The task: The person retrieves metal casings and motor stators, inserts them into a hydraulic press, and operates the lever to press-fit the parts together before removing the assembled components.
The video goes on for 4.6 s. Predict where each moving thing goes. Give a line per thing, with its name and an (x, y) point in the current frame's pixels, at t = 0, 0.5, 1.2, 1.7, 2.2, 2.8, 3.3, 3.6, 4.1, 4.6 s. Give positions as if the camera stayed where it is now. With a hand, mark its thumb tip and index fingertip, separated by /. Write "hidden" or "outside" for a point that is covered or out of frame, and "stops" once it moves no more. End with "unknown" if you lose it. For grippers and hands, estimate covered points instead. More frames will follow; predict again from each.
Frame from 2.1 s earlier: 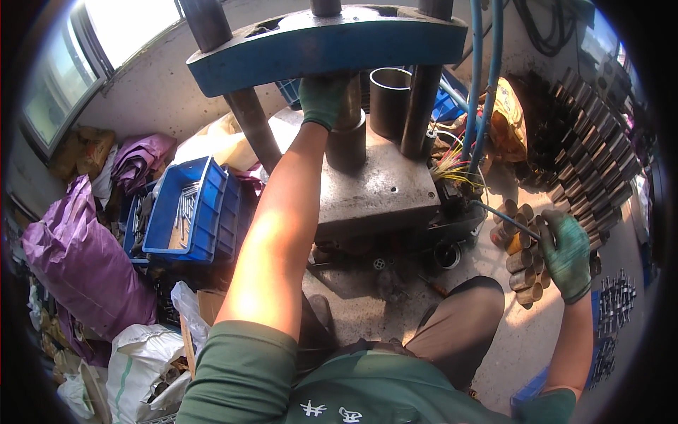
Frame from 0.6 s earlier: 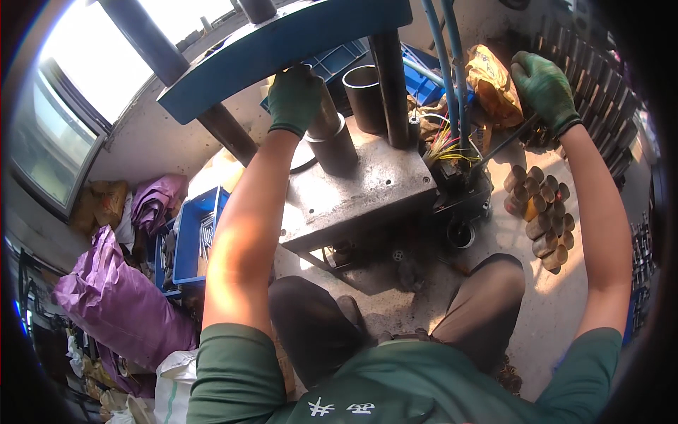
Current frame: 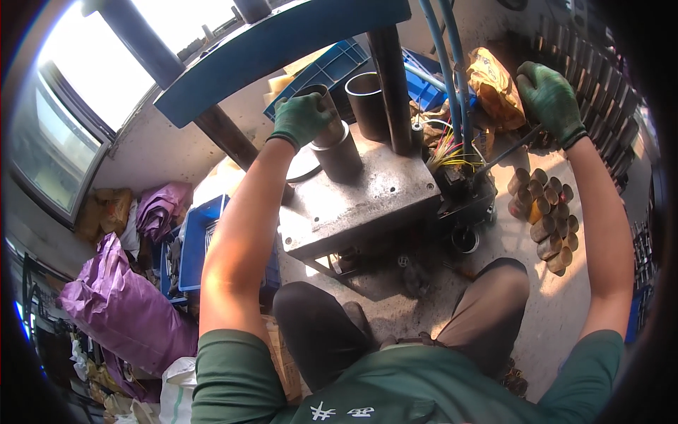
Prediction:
blue press lever with ball knob: (512, 148) (517, 189) (519, 205) stops
small thin-walled steel tube: (311, 117) (295, 92) (291, 201) stops
shiny steel casing with label: (327, 123) (327, 123) (327, 123) (331, 112) (318, 138) (378, 190) (385, 194) (380, 195) (373, 202) (374, 203)
left hand: (333, 109)/(320, 107) (335, 90)/(307, 88) (309, 191)/(305, 190) (359, 183)/(352, 180) (326, 169)/(342, 161) (339, 202)/(366, 189) (356, 202)/(379, 194) (357, 205)/(374, 195) (350, 210)/(361, 189) (345, 218)/(347, 174)
right hand: (521, 74)/(522, 71) (549, 168)/(547, 160) (397, 156)/(384, 127) (315, 99)/(325, 73) (323, 126)/(330, 96) (419, 209)/(415, 172) (410, 207)/(407, 185) (391, 230)/(408, 187) (389, 231)/(395, 200) (388, 233)/(403, 183)

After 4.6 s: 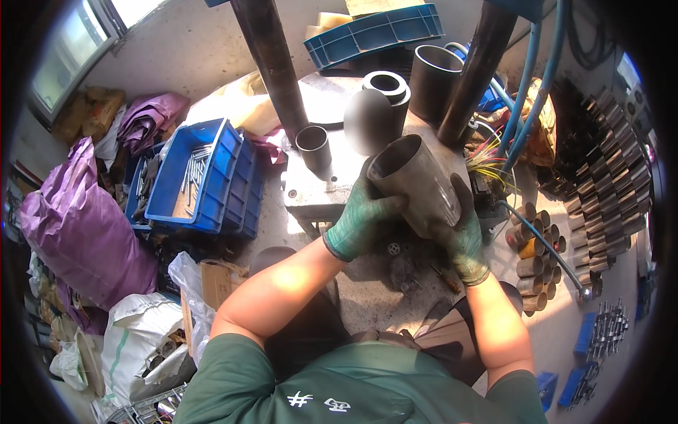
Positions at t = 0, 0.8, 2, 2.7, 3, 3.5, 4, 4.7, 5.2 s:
shiny steel casing with label: (415, 185) (417, 186) (438, 213) (437, 216) (438, 211) (433, 203) (435, 206) (454, 228) (520, 285)
left hand: (405, 198)/(404, 143) (399, 184)/(412, 154) (429, 243)/(429, 171) (425, 244)/(423, 162) (424, 238)/(424, 157) (415, 195)/(426, 175) (431, 232)/(418, 171) (439, 250)/(444, 187) (408, 270)/(425, 255)
right hand: (426, 226)/(453, 177) (420, 219)/(459, 186) (471, 216)/(448, 191) (469, 213)/(443, 196) (469, 217)/(450, 187) (432, 257)/(474, 174) (426, 258)/(463, 187) (468, 246)/(466, 208) (521, 286)/(521, 288)

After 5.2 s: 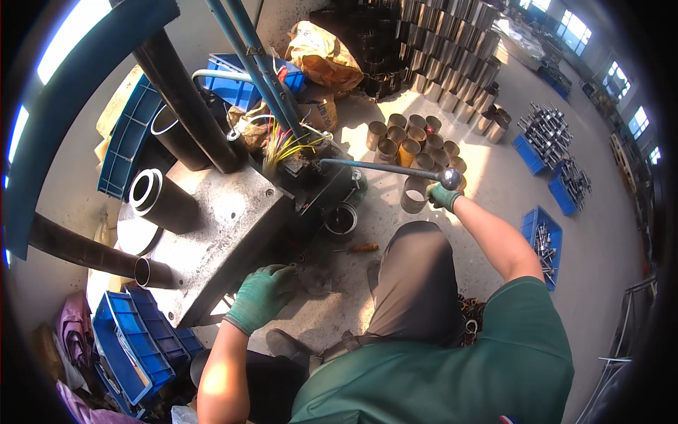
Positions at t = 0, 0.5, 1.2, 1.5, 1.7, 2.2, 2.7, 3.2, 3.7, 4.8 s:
wide dark steel support sleeve: (169, 204) (169, 204) (169, 204) (169, 204) (166, 210) (182, 197) (224, 190) (234, 193) (189, 191) (157, 220)
thick-walled steel pusher cylinder: (144, 191) (144, 191) (144, 191) (144, 191) (140, 193) (178, 174) (197, 207) (200, 240) (192, 271) (231, 200)
motor stator with copper windings: hidden hidden hidden hidden hidden hidden (177, 211) (179, 261) (174, 300) (181, 276)
left hand: (288, 295)/(289, 272) (285, 311)/(283, 291) (274, 275)/(270, 253) (161, 249)/(158, 241) (157, 248)/(157, 243) (170, 232)/(162, 226) (185, 219)/(164, 209) (192, 257)/(170, 253) (165, 293)/(160, 287) (151, 281)/(154, 258)
right hand: (419, 193)/(420, 194) (413, 197)/(409, 199) (364, 217)/(360, 211) (248, 221)/(232, 203) (154, 214)/(138, 196) (169, 199)/(168, 151) (231, 176)/(225, 147) (236, 181)/(235, 175) (197, 203)/(194, 187) (241, 192)/(237, 183)

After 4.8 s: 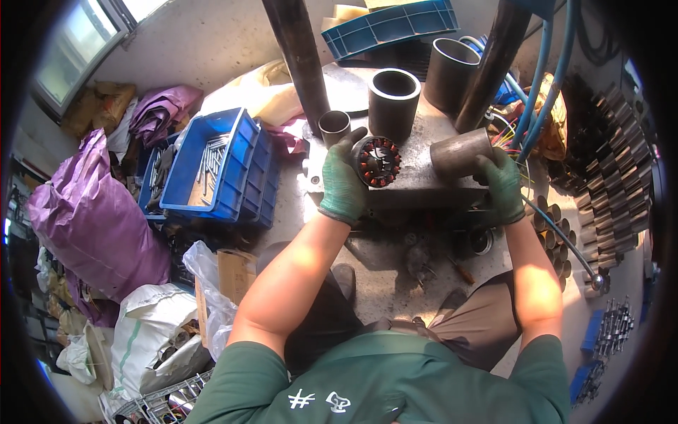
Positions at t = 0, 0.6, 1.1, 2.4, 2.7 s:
motor stator with copper windings: (376, 162) (435, 192) (464, 210) hidden hidden
left hand: (347, 139)/(363, 127) (434, 197)/(448, 167) (419, 178)/(429, 157) (264, 173)/(266, 172) (248, 267)/(251, 266)
right hand: (477, 159)/(476, 150) (466, 183)/(451, 182) (477, 220)/(473, 206) (473, 369)/(478, 369) (485, 283)/(485, 275)

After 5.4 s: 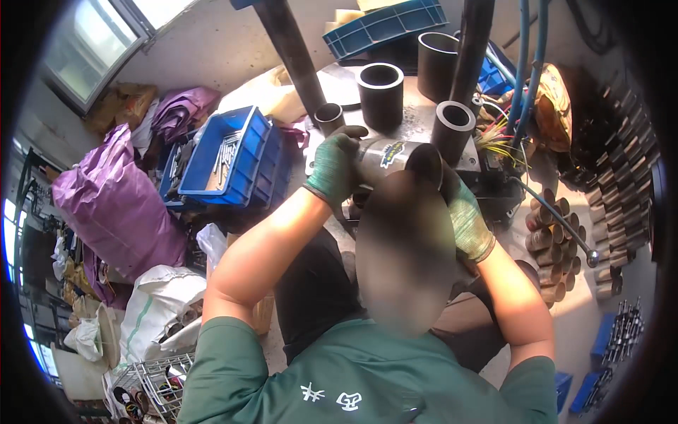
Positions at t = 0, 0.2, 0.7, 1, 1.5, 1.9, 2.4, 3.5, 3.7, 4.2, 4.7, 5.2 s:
blue press lever with ball knob: (557, 215) (557, 215) (557, 215) (557, 215) (557, 215) (557, 215) (557, 215) (556, 214) (555, 205) (567, 162) (566, 157) (566, 167)
thick-walled steel pusher cylinder: (451, 131) (451, 131) (451, 131) (451, 131) (451, 131) (451, 131) (451, 131) (459, 125) (456, 134) (391, 97) (372, 0) (390, 11)
shiny steel casing with label and wires: (396, 164) (439, 187) (446, 194) (470, 184) (483, 127) (420, 55) (397, 57) (389, 58) stops
left hand: (343, 141)/(352, 125) (412, 166)/(424, 161) (413, 170)/(418, 151) (397, 131)/(402, 123) (447, 180)/(447, 170) (455, 213)/(456, 201) (446, 225)/(452, 218) (480, 135)/(461, 114) (474, 156)/(455, 123) (404, 118)/(366, 84) (388, 12)/outside (403, 23)/(378, 9)
right hand: (421, 218)/(437, 165) (437, 218)/(460, 170) (443, 228)/(484, 168) (499, 181)/(483, 171) (518, 132)/(506, 120) (435, 35)/(444, 33) (381, 40)/(396, 19) (582, 256)/(582, 238) (589, 219)/(592, 203) (591, 88)/(593, 89) (579, 84)/(589, 97) (585, 100)/(591, 109)

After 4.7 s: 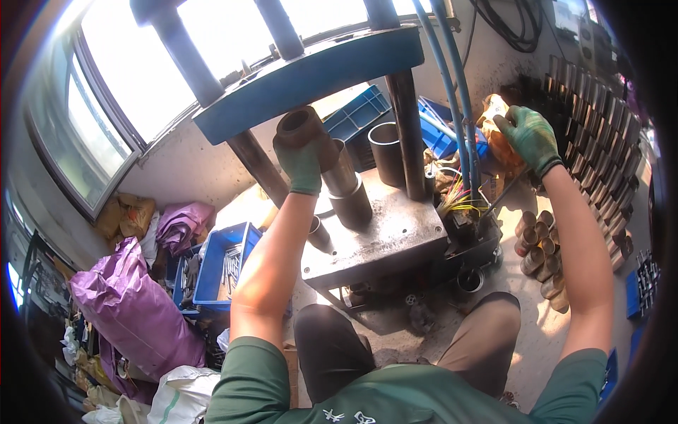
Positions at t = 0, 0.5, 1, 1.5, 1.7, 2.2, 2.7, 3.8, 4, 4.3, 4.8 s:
blue press lever with ball knob: (507, 189) (510, 199) (515, 230) (513, 231) (516, 239) (511, 258) (508, 262) stops
small thin-walled steel tube: (318, 233) (318, 233) (302, 228) (300, 210) (295, 144) (310, 115) (310, 114) (315, 123) (316, 126) (318, 130) (321, 137)
thick-walled steel pusher cylinder: (307, 138) (324, 138) (325, 145) (325, 145) (325, 145) (325, 145) (325, 145) (325, 145) (325, 145) (325, 145) hidden
left hand: (325, 133)/(301, 119) (341, 135)/(319, 126) (318, 211)/(290, 212) (315, 208)/(296, 200) (312, 151)/(289, 136) (332, 122)/(306, 120) (331, 121)/(302, 119) (335, 125)/(303, 121) (336, 128)/(305, 124) (341, 134)/(309, 129) (342, 139)/(312, 135)
right hand: (497, 118)/(511, 122) (505, 132)/(515, 133) (536, 211)/(539, 189) (544, 231)/(541, 214) (540, 255)/(535, 243) (526, 311)/(532, 310) (519, 312)/(530, 313) (523, 306)/(532, 310) stops

